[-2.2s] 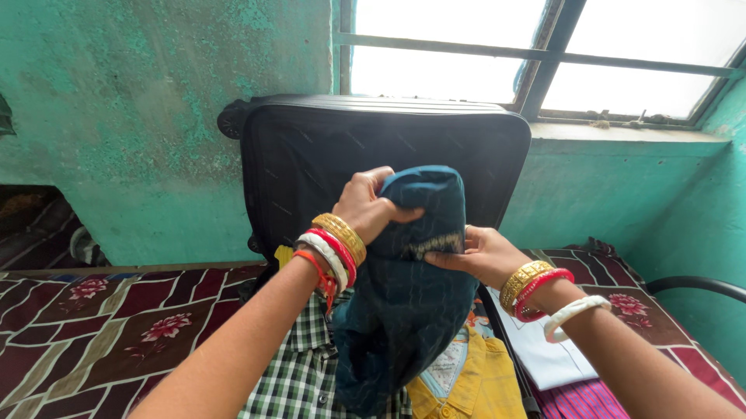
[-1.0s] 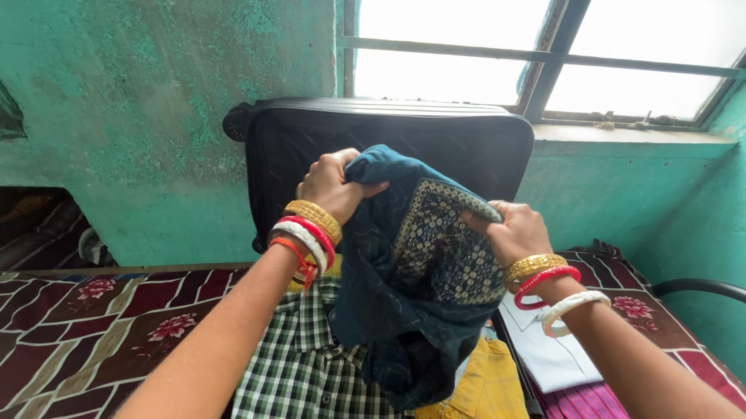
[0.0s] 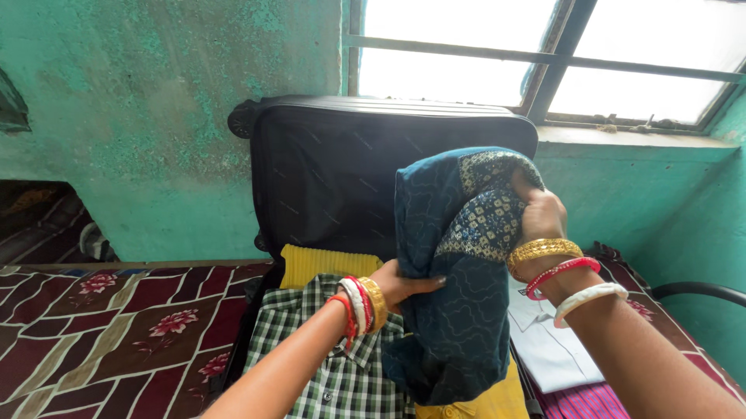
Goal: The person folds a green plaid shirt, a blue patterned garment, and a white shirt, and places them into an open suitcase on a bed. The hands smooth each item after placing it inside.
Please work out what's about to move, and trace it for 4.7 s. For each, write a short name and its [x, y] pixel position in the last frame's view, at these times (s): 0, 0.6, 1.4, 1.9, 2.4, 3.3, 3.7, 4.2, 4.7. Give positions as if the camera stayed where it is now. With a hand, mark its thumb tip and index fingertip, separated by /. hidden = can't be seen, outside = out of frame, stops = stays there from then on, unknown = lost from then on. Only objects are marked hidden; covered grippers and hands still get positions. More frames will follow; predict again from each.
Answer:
blue patterned garment: [457, 274] [418, 274] [407, 306] [408, 321] [412, 318] [425, 302] [410, 307] [430, 303] [426, 304]
left hand: [439, 281]/[428, 264] [357, 197]/[361, 205] [354, 214]/[351, 211] [416, 225]/[412, 226] [402, 221]/[412, 217] [405, 199]/[416, 193] [385, 221]/[384, 201] [414, 203]/[424, 196] [373, 206]/[381, 203]
right hand: [528, 179]/[510, 174] [489, 226]/[491, 236] [492, 282]/[509, 303] [414, 247]/[420, 222] [431, 274]/[440, 265] [460, 252]/[463, 242] [456, 225]/[450, 219] [455, 204]/[467, 198] [501, 222]/[496, 211]

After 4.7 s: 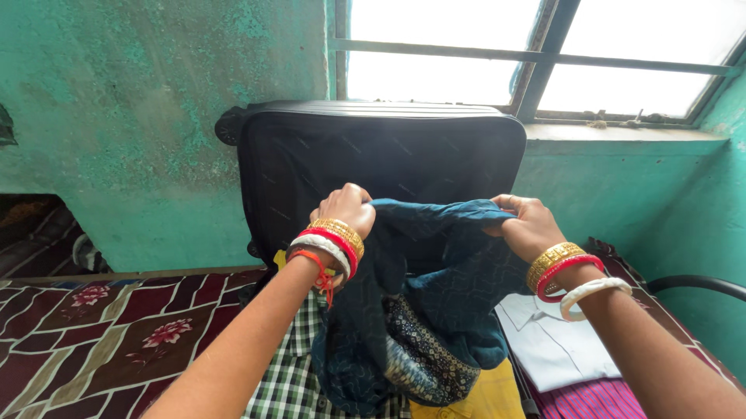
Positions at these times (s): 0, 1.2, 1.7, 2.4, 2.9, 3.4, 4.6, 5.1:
blue patterned garment: [417, 305] [394, 284] [406, 323] [395, 293] [404, 299] [397, 298] [397, 305] [400, 317]
left hand: [361, 208]/[370, 205] [337, 165]/[342, 174] [426, 245]/[424, 225] [378, 164]/[381, 166] [361, 175]/[356, 177] [348, 171]/[342, 177] [368, 206]/[356, 204] [429, 202]/[422, 217]
right hand: [491, 220]/[486, 209] [455, 230]/[454, 231] [426, 224]/[420, 220] [492, 277]/[493, 261] [507, 229]/[503, 229] [493, 257]/[493, 254] [491, 229]/[502, 229] [433, 212]/[432, 216]

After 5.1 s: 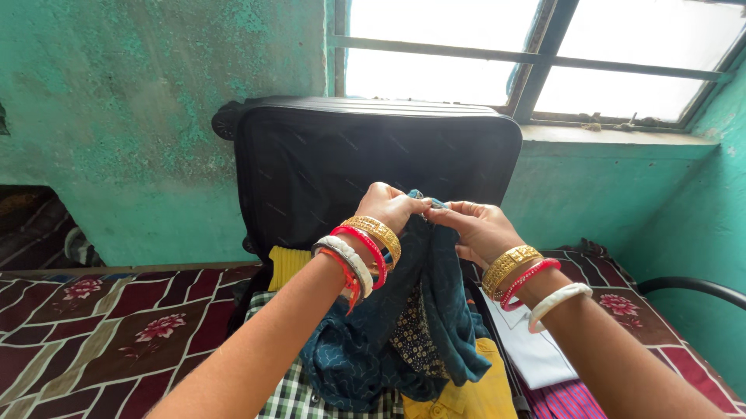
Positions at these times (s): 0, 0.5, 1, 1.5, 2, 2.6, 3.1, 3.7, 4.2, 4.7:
blue patterned garment: [399, 314] [397, 314] [395, 313] [395, 260] [401, 124] [421, 189] [412, 208] [404, 192] [410, 202] [425, 218]
left hand: [430, 201]/[421, 215] [412, 198]/[409, 207] [437, 191]/[442, 206] [397, 156]/[385, 147] outside [416, 78]/[382, 126] [372, 166]/[363, 169] [313, 148]/[319, 134] [386, 164]/[382, 180] [430, 197]/[434, 199]
right hand: [433, 211]/[432, 215] [424, 229]/[408, 215] [421, 247]/[416, 201] [437, 147]/[436, 144] outside outside/[460, 3] [415, 47]/[451, 41] [464, 32]/[468, 27] [431, 13]/[433, 25] [445, 27]/[447, 41]

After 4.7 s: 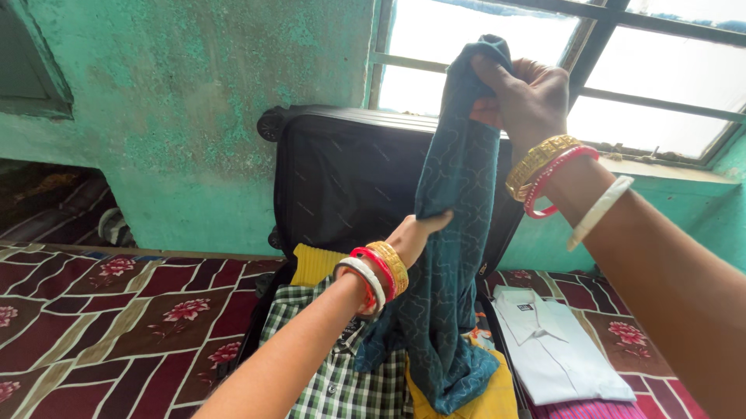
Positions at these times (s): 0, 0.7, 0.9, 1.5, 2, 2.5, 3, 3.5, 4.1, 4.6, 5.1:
blue patterned garment: [445, 233] [433, 242] [428, 259] [443, 281] [429, 288] [417, 270] [417, 305] [458, 285] [427, 279] [434, 290] [436, 303]
left hand: [451, 213]/[454, 215] [389, 137]/[415, 153] [361, 128]/[403, 155] [438, 215]/[453, 220] [415, 181]/[426, 195] [426, 239]/[418, 208] [439, 256]/[439, 233] [428, 242]/[383, 234] [368, 272]/[400, 277] [369, 248]/[365, 261] [449, 261]/[443, 243]
right hand: [481, 60]/[482, 72] [470, 211]/[449, 212] [460, 220]/[445, 219] [485, 195]/[470, 205] [466, 243]/[457, 242] [456, 271]/[470, 231] [432, 279]/[446, 225] [452, 237]/[474, 239] [430, 222]/[416, 238] [430, 263]/[456, 219] [436, 282]/[451, 227]

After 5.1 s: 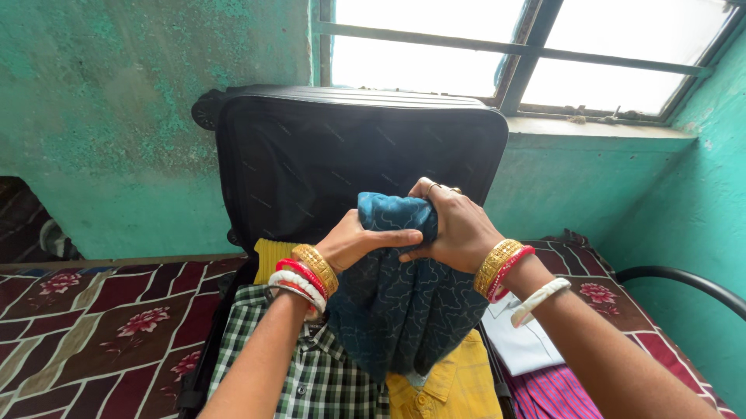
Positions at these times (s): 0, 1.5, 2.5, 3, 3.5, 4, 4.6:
blue patterned garment: [402, 285] [411, 267] [403, 287] [430, 255] [404, 259] [391, 263] [386, 284]
left hand: [412, 240]/[407, 222] [425, 215]/[426, 205] [412, 241]/[410, 198] [418, 237]/[373, 203] [345, 279]/[349, 290] [336, 279]/[378, 270] [358, 275]/[393, 283]
right hand: [400, 264]/[412, 205] [448, 170]/[452, 166] [403, 273]/[402, 179] [424, 213]/[459, 172] [407, 200]/[436, 195] [407, 195]/[392, 206] [411, 234]/[419, 258]

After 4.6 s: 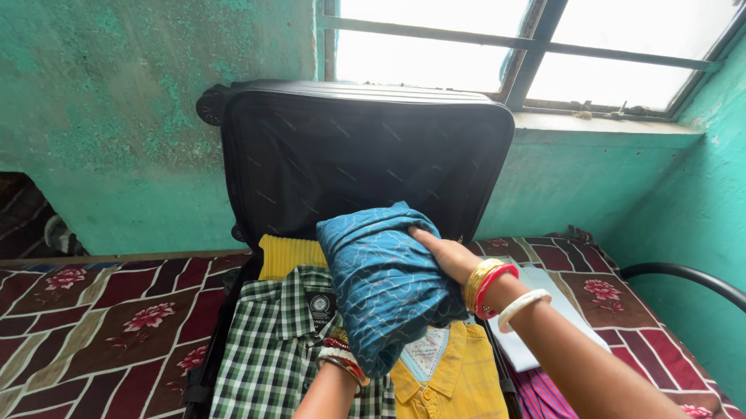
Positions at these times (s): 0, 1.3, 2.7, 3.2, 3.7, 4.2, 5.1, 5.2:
blue patterned garment: [387, 279] [391, 305] [412, 260] [412, 303] [412, 297] [407, 297] [400, 300] [399, 298]
left hand: [359, 271]/[394, 278] [335, 251]/[374, 270] [362, 235]/[381, 242] [369, 263]/[380, 278] [387, 272]/[353, 269] [403, 297]/[400, 275] stops
right hand: [413, 229]/[420, 254] [405, 276]/[400, 265] [462, 225]/[422, 248] [450, 275]/[442, 287] [443, 278]/[458, 269] [406, 296]/[412, 273] [402, 297]/[405, 277] [404, 298]/[407, 277]

